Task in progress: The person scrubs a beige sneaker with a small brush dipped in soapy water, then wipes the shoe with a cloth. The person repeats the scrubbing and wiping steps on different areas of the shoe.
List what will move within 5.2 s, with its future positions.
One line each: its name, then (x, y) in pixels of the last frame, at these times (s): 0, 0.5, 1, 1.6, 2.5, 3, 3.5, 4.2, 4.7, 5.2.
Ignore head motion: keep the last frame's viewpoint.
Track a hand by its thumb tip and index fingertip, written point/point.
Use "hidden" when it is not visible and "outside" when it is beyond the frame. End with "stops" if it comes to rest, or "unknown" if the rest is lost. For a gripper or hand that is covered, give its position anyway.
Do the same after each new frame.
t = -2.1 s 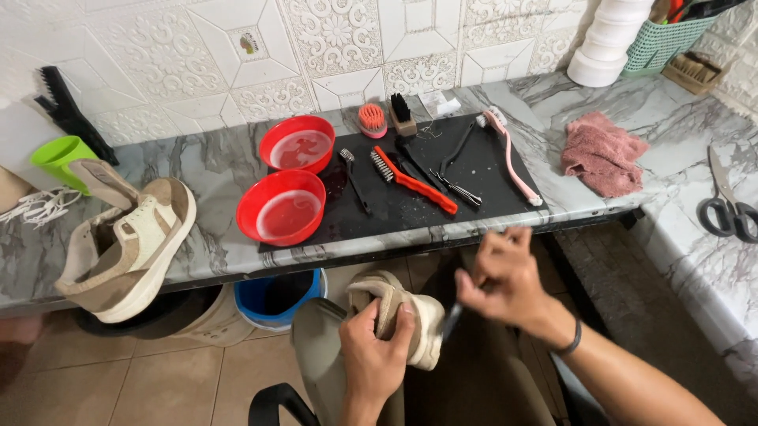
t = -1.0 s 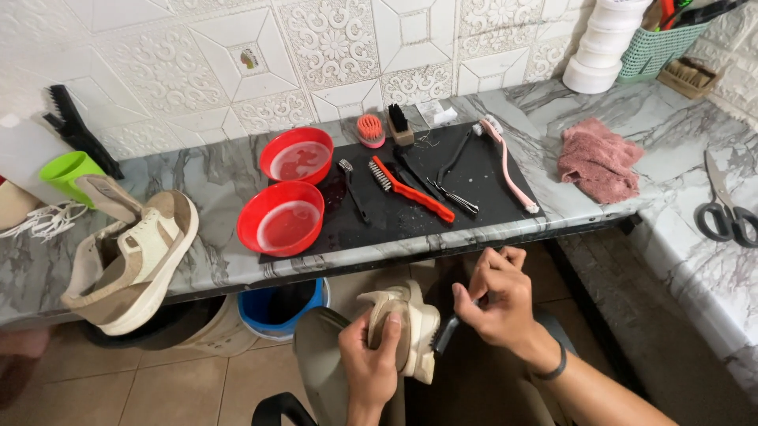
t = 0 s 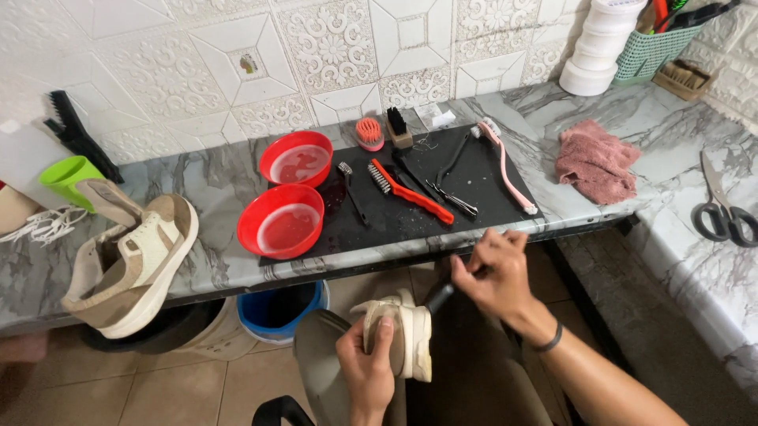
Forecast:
beige sneaker: (397, 337) (393, 334) (402, 325) (409, 330) (408, 309) (401, 324) (410, 296) (382, 295) (430, 295) (475, 292)
small black scrubbing brush: (443, 293) (465, 166) (481, 157) stops
pink cloth: (596, 161) (596, 161) (591, 149) (454, 314) (488, 281) (451, 325) (402, 328) (458, 325) (592, 157) (592, 157)
left hand: (387, 317)/(395, 339) (380, 317)/(373, 350) (386, 321)/(401, 311) (407, 316)/(399, 341) (382, 312)/(388, 293) (368, 303)/(418, 290) (338, 290)/(393, 271) (379, 299)/(375, 278) (419, 293)/(429, 281) (383, 292)/(390, 308)
right hand: (452, 262)/(475, 278) (480, 157)/(488, 168) (610, 160)/(605, 148) (464, 322)/(444, 307) (489, 290)/(478, 269) (481, 325)/(457, 306) (433, 387)/(409, 371) (506, 316)/(492, 312) (526, 276)/(524, 200) (492, 338)/(506, 253)

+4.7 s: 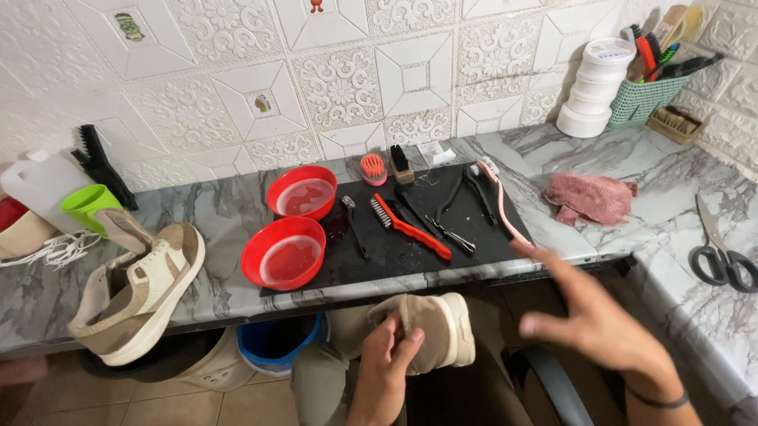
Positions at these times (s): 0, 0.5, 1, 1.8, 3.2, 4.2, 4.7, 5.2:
beige sneaker: (429, 331) (473, 330) (495, 320) (498, 323) (430, 328) (405, 319) (352, 345) (338, 348)
small black scrubbing brush: (480, 195) (480, 195) (480, 195) (480, 195) (480, 195) (346, 183) (309, 236) (398, 253)
left hand: (417, 330)/(428, 317) (382, 327)/(389, 343) (366, 383)/(362, 409) (279, 332)/(284, 324) (430, 336)/(426, 315) (399, 332)/(391, 303) (345, 346)/(344, 350) (332, 338)/(337, 359)
right hand: (524, 316)/(522, 239) (491, 378)/(505, 291) (516, 370)/(538, 280) (518, 372)/(539, 284) (473, 341)/(470, 268) (383, 188)/(359, 171) (339, 230)/(315, 221) (431, 251)/(410, 248)

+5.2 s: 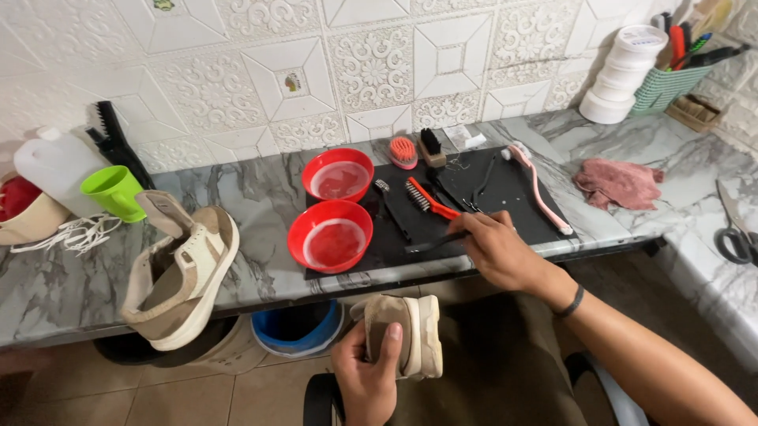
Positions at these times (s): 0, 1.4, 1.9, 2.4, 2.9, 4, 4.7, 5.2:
beige sneaker: (400, 335) (478, 337) (474, 343) (479, 345) (480, 347) (472, 342) (461, 350) (441, 350)
small black scrubbing brush: (441, 241) (539, 319) (533, 357) (532, 359) (530, 360) (526, 326) (521, 308) (502, 268)
left hand: (395, 325)/(397, 345) (498, 328)/(467, 360) (498, 330)/(462, 362) (507, 337)/(468, 367) (511, 341)/(467, 369) (504, 335)/(462, 366) (485, 334)/(445, 366) (461, 347)/(420, 380)
right hand: (476, 240)/(453, 237) (537, 290)/(567, 308) (526, 310)/(559, 325) (520, 312)/(558, 324) (518, 314)/(555, 325) (513, 301)/(546, 311) (520, 266)/(555, 285) (497, 239)/(525, 259)

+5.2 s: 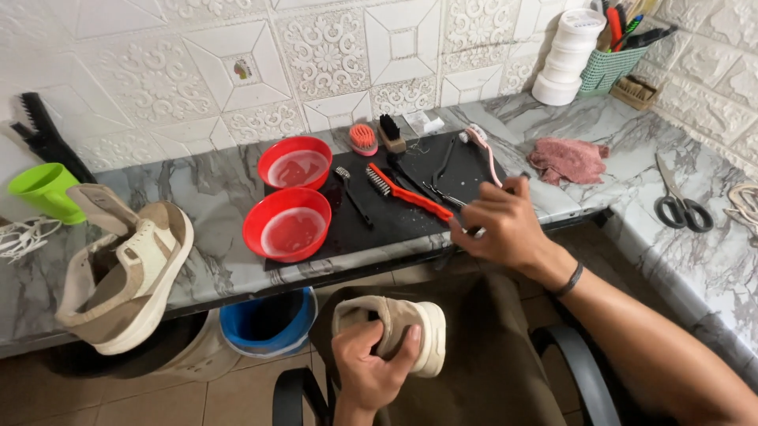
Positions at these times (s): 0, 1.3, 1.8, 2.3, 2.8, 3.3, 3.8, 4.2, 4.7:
beige sneaker: (397, 333) (361, 341) (411, 335) (426, 328) (423, 324) (439, 325) (435, 341) (431, 339) (425, 349)
small black scrubbing brush: (455, 248) (359, 226) (468, 314) (479, 310) (472, 307) (486, 288) (485, 284) (471, 302) (347, 196)
left hand: (415, 328)/(377, 365) (367, 329)/(355, 361) (422, 325)/(407, 356) (446, 308)/(417, 347) (442, 301)/(412, 342) (442, 273)/(434, 306) (427, 278)/(413, 318) (426, 283)/(423, 316) (383, 291)/(393, 308)
right hand: (448, 221)/(476, 238) (396, 222)/(375, 216) (465, 273)/(493, 285) (473, 281)/(512, 292) (470, 277)/(508, 293) (485, 249)/(520, 263) (491, 243)/(522, 259) (479, 245)/(512, 260) (377, 186)/(367, 181)

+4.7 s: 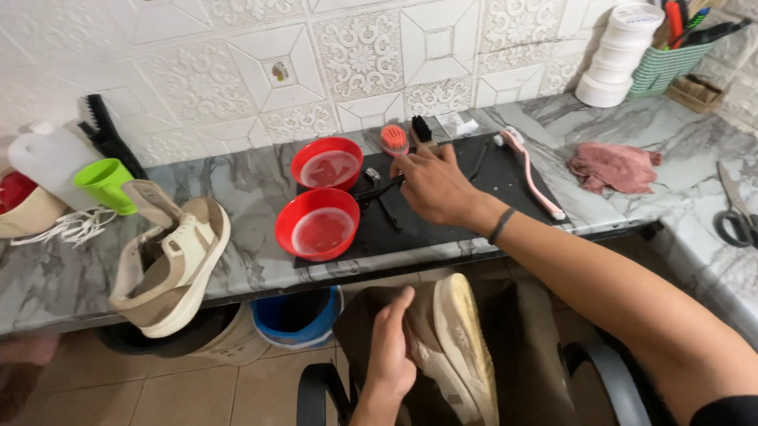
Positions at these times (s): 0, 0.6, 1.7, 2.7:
beige sneaker: (450, 349) (437, 328) (484, 359) (476, 359)
small black scrubbing brush: (379, 191) (341, 163) (502, 283) (490, 305)
left hand: (410, 288)/(420, 305) (408, 301)/(417, 288) (467, 313)/(486, 308) (460, 312)/(478, 306)
right hand: (410, 182)/(400, 177) (365, 159)/(349, 151) (484, 244)/(518, 242) (471, 263)/(508, 266)

